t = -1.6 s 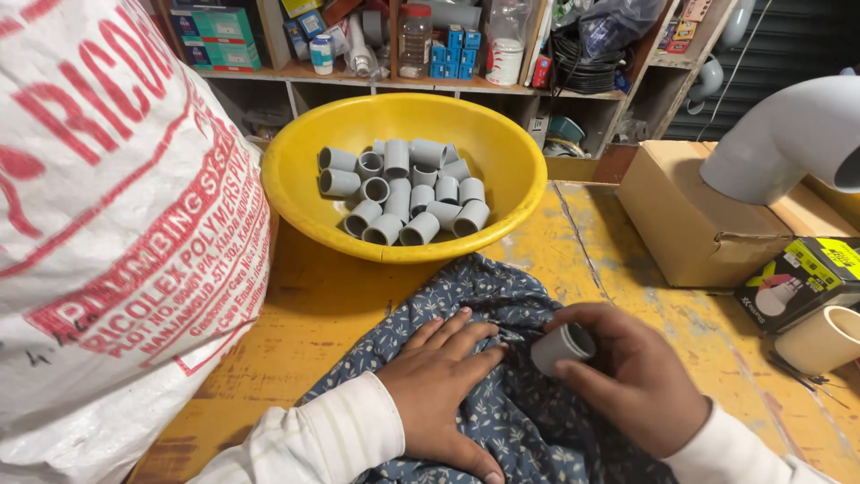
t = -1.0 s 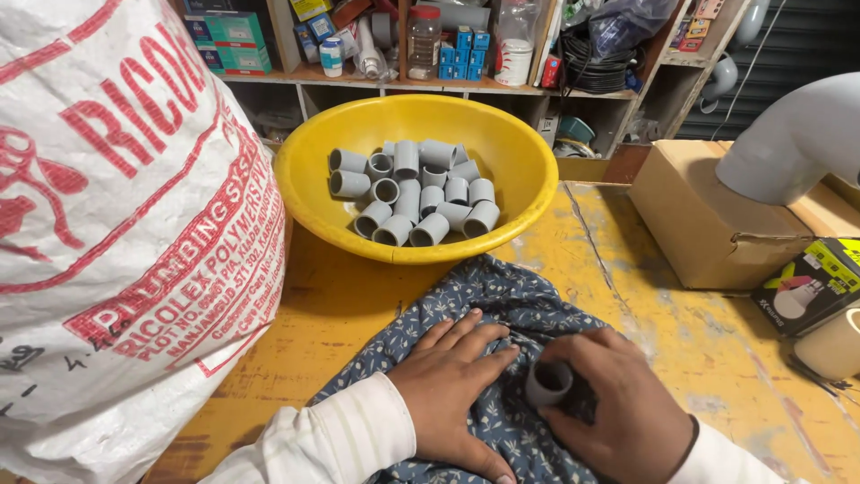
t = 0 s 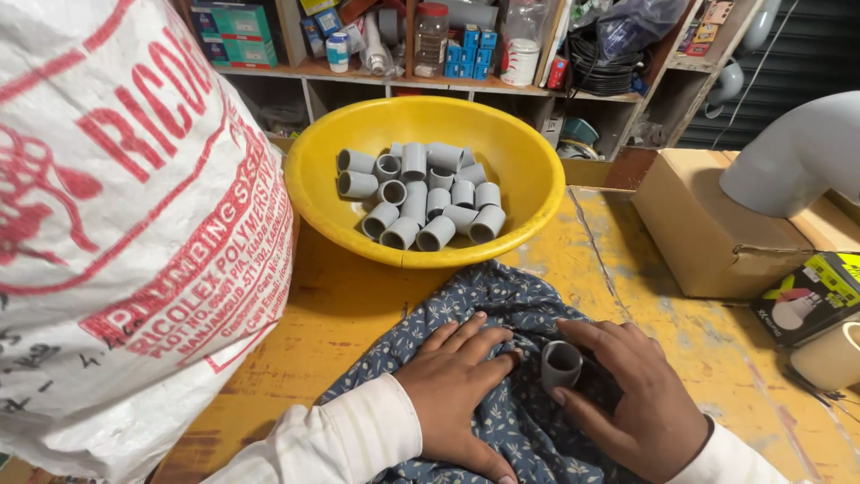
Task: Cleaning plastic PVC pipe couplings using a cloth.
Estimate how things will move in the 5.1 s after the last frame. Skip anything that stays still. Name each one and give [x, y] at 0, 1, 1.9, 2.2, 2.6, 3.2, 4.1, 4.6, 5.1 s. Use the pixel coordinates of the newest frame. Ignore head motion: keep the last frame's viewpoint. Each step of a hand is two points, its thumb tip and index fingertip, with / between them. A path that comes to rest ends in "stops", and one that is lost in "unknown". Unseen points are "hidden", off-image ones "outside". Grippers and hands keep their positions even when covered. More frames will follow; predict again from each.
blue floral cloth: [508, 376] [520, 388] [516, 387] [516, 385] [510, 382] [513, 383] [516, 386] [514, 384] [533, 385]
grey PVC coupling: [560, 366] [619, 343] [579, 383] [579, 366] [554, 393] [559, 387] [565, 379] [542, 376] [618, 340]
right hand: [564, 397]/[564, 323] [613, 362]/[611, 309] [584, 414]/[564, 364] [594, 402]/[574, 339] [562, 422]/[542, 365] [564, 422]/[577, 381] [562, 406]/[554, 371] [557, 410]/[543, 393] [652, 335]/[627, 306]

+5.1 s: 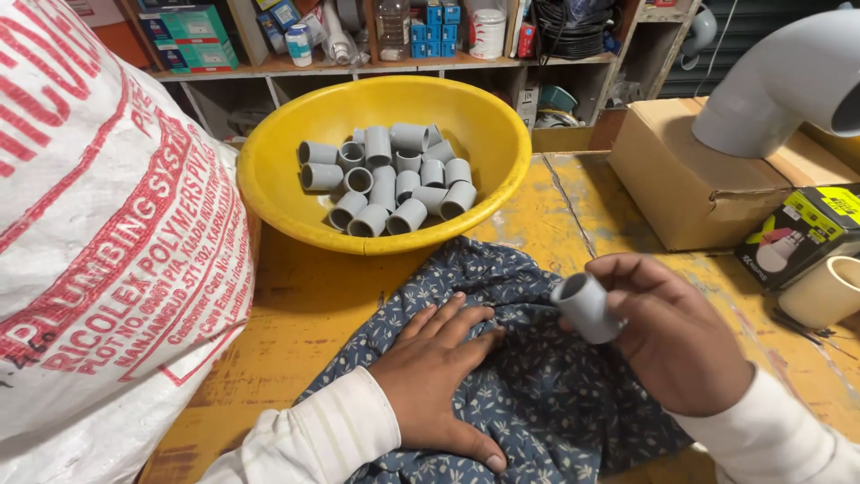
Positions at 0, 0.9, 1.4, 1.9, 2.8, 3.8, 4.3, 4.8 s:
blue floral cloth: [508, 363] [505, 367] [512, 377] [513, 348] [476, 362] [522, 370] [530, 356] [520, 387]
grey PVC coupling: [587, 308] [643, 298] hidden hidden hidden hidden hidden hidden
grey PVC coupling: [458, 200] [458, 200] [458, 200] [458, 200] [505, 336] hidden hidden hidden
left hand: [496, 471]/[494, 332] [494, 468]/[496, 330] [498, 475]/[501, 333] [488, 439]/[504, 334] [474, 352]/[482, 300] [499, 373]/[488, 324] [487, 345]/[472, 308] [473, 291]/[494, 309]
right hand: [621, 298]/[595, 271] [657, 316]/[656, 273] unknown

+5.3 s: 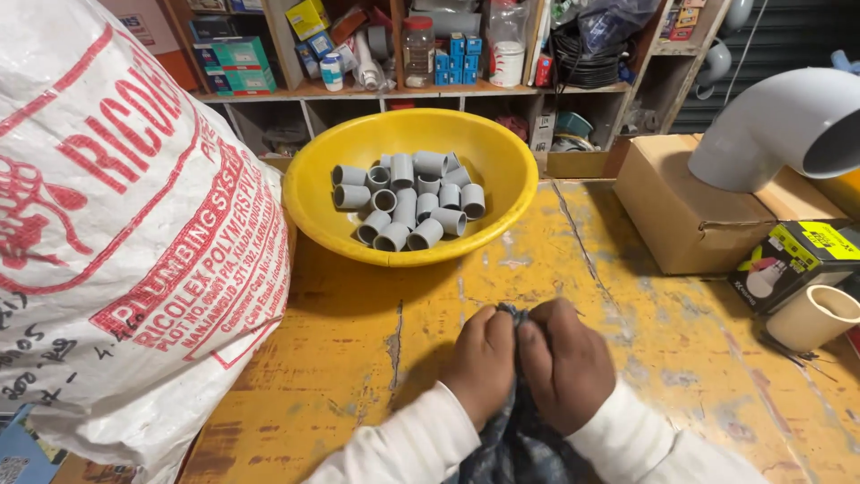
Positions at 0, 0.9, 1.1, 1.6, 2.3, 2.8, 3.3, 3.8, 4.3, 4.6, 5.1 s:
blue floral cloth: [517, 410] [527, 398] [527, 383] [520, 387] [509, 372] [495, 382] [506, 391] [506, 387] [501, 390] [510, 382] [502, 380]
grey PVC coupling: hidden hidden [502, 312] [486, 307] [465, 300] [496, 319] [527, 337] [528, 340] [522, 350] [491, 298] [505, 309]
left hand: [507, 314]/[520, 329] [507, 315]/[494, 319] [469, 305]/[486, 308] [527, 339]/[523, 312] [437, 284]/[462, 291] [488, 308]/[505, 331] [506, 316]/[503, 344] [509, 313]/[496, 344] [510, 320]/[498, 352] [459, 286]/[478, 303] [491, 309]/[478, 332]
right hand: [535, 321]/[532, 322] [562, 316]/[545, 312] [591, 296]/[570, 293] [550, 305]/[534, 278] [575, 307]/[555, 304] [528, 361]/[536, 335] [532, 348]/[522, 327] [546, 339]/[545, 328] [536, 344]/[526, 326] [551, 326]/[532, 312] [524, 327]/[503, 313]

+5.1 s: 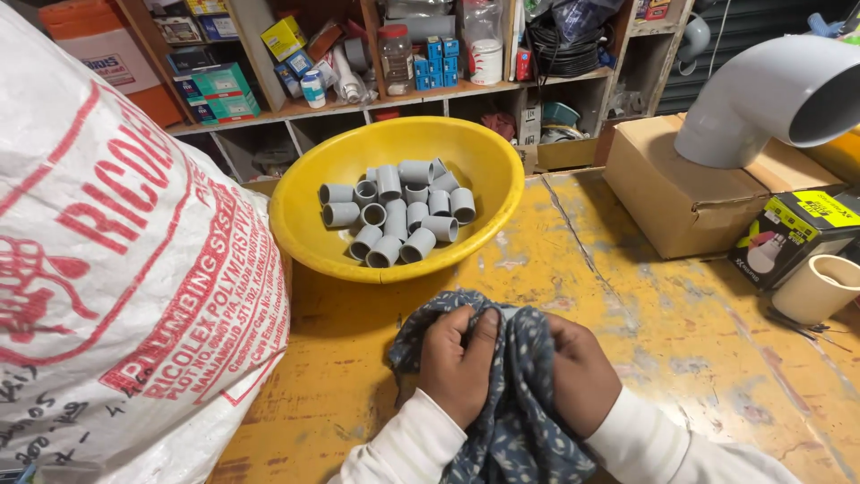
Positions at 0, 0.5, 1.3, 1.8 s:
blue floral cloth: [508, 390] [525, 392] [519, 381] [526, 397]
grey PVC coupling: [504, 317] [505, 328] [568, 304] [518, 329]
left hand: [490, 318]/[480, 343] [487, 319]/[500, 324] [442, 322]/[462, 309] [492, 339]/[497, 308]
right hand: [524, 334]/[502, 321] [565, 322]/[546, 312] [576, 329]/[559, 294] [557, 332]/[538, 319]

